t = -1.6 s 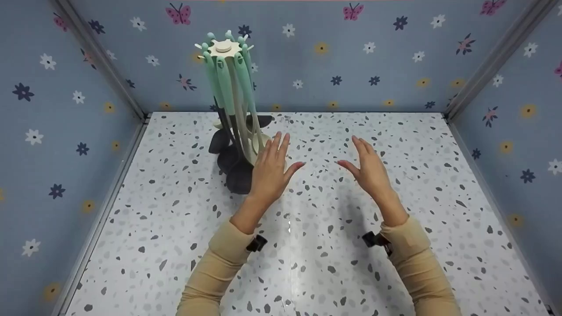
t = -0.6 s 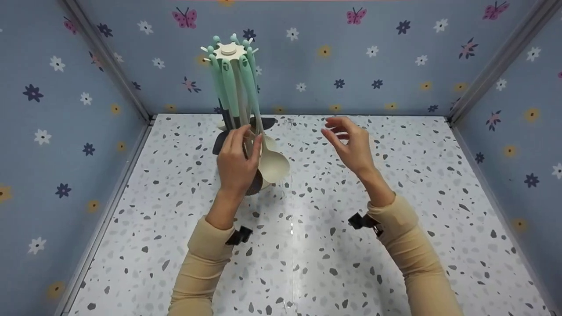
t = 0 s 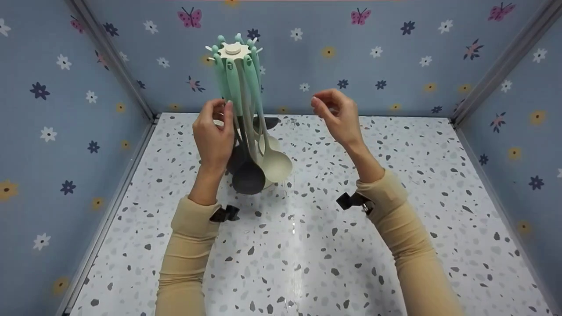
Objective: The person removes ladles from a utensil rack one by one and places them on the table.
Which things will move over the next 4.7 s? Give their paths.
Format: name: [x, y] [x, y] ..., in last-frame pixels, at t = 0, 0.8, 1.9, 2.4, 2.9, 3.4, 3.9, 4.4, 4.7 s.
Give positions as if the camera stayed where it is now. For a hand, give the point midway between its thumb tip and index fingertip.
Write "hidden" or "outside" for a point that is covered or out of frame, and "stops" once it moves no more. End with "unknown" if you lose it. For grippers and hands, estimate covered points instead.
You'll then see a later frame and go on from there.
utensil rack with hanging utensils: [247, 116] [247, 116] [246, 115] [246, 115] [247, 115] [250, 116] [253, 116] [265, 118] [275, 121]
black ladle with mint handle: [226, 108] [226, 108] [225, 107] [226, 107] [227, 107] [231, 107] [234, 106] [245, 108] [255, 109]
black ladle with mint handle: [235, 123] [235, 123] [232, 122] [232, 121] [233, 122] [235, 121] [239, 121] [251, 122] [260, 124]
black ladle with mint handle: [243, 131] [243, 131] [242, 131] [242, 130] [244, 131] [245, 131] [248, 131] [260, 133] [271, 136]
left hand: [223, 99] [201, 57] [202, 46] [204, 45] [205, 44] [209, 44] [214, 44] [229, 45] [241, 48]
right hand: [307, 96] [274, 60] [252, 47] [253, 49] [257, 50] [263, 51] [269, 53] [282, 55] [294, 57]

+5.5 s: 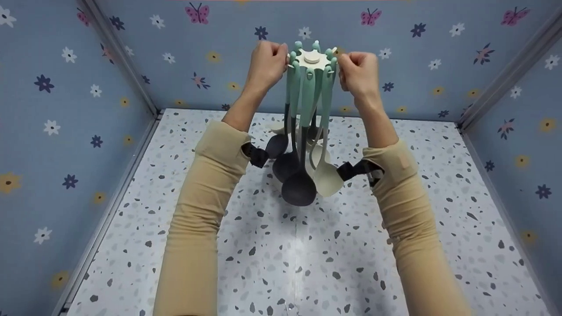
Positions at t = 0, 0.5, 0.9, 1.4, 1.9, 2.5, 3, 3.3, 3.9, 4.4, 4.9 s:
utensil rack with hanging utensils: [306, 126] [319, 128] [323, 131] stops
black ladle with mint handle: [286, 112] [297, 114] [303, 116] stops
black ladle with mint handle: [293, 129] [304, 133] [309, 135] stops
black ladle with mint handle: [304, 141] [315, 144] [320, 146] stops
left hand: [280, 52] [294, 55] [302, 57] [305, 58] [304, 59] [304, 59] [294, 76] [290, 97] [296, 119] [301, 124] [299, 124]
right hand: [335, 62] [352, 68] [360, 70] [361, 70] [358, 67] stops

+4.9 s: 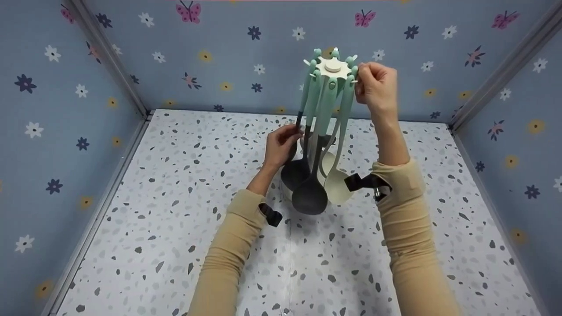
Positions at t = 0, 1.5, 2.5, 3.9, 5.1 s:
black ladle with mint handle: [299, 119] [287, 115] [278, 110] [262, 132] [264, 172]
left hand: [294, 127] [281, 120] [270, 113] [256, 140] [261, 179]

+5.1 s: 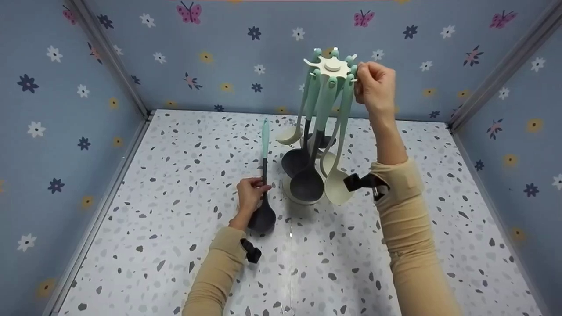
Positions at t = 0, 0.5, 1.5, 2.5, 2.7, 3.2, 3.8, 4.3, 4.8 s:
black ladle with mint handle: [264, 171] [267, 177] [268, 184] [269, 179] stops
left hand: [261, 178] [261, 184] [264, 190] [259, 175] [261, 166] [275, 151] [292, 137] [302, 130] [302, 130]

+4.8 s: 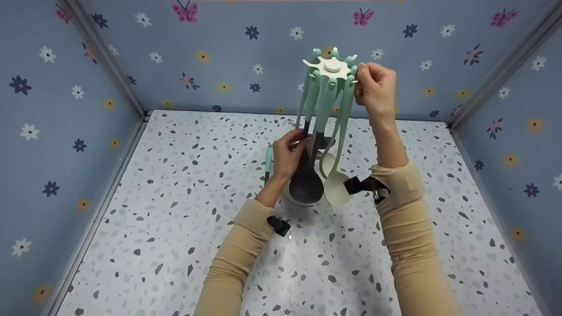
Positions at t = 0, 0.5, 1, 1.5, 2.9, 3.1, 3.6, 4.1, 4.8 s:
black ladle with mint handle: [306, 133] [302, 132] [300, 130] [295, 129] [250, 146] [243, 151] [238, 165] [239, 174] [241, 182]
left hand: [302, 131] [298, 129] [296, 126] [290, 127] [245, 146] [239, 152] [233, 166] [233, 175] [234, 181]

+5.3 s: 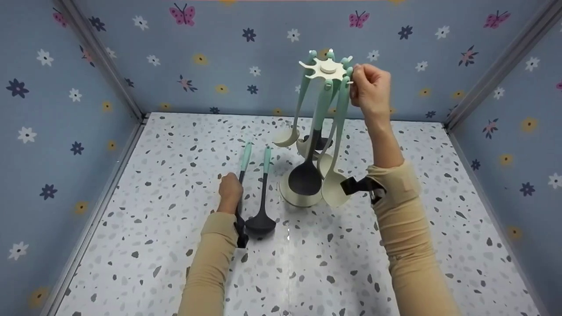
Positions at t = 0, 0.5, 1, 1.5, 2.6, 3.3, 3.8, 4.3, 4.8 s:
left hand: [230, 179] [232, 180] [231, 181] [243, 175] [294, 152] [307, 144] stops

